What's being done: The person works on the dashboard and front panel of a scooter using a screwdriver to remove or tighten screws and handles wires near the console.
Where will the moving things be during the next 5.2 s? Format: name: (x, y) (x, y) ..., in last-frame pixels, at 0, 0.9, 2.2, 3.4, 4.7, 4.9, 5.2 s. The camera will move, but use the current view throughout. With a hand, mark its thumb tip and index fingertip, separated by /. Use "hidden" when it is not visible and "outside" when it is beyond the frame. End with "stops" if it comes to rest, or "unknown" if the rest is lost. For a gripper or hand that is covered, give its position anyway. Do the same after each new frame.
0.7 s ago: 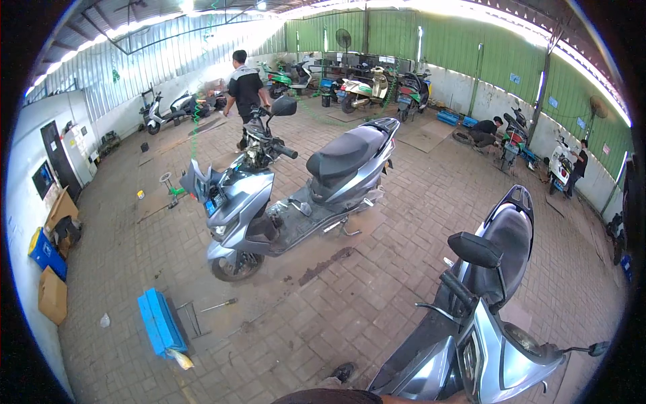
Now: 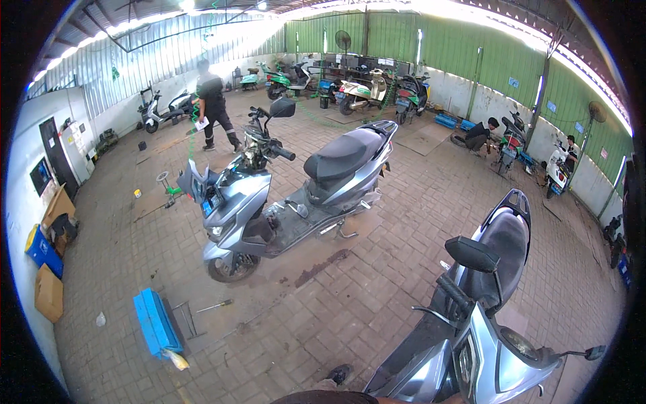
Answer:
left hand: outside outside/(469, 403) outside outside outside outside outside

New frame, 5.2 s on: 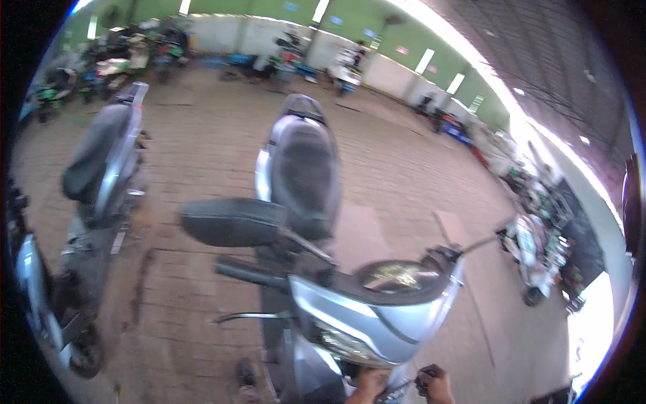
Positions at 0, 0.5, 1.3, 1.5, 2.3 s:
long screwdriver with green handle: (410, 383) outside (396, 402) (392, 399) (379, 393)
left hand: (390, 374)/(392, 365) (346, 352)/(365, 337) (336, 338)/(355, 327) (334, 335)/(355, 325) (329, 332)/(353, 326)
right hand: (420, 372)/(420, 372) outside outside outside (380, 396)/(379, 397)

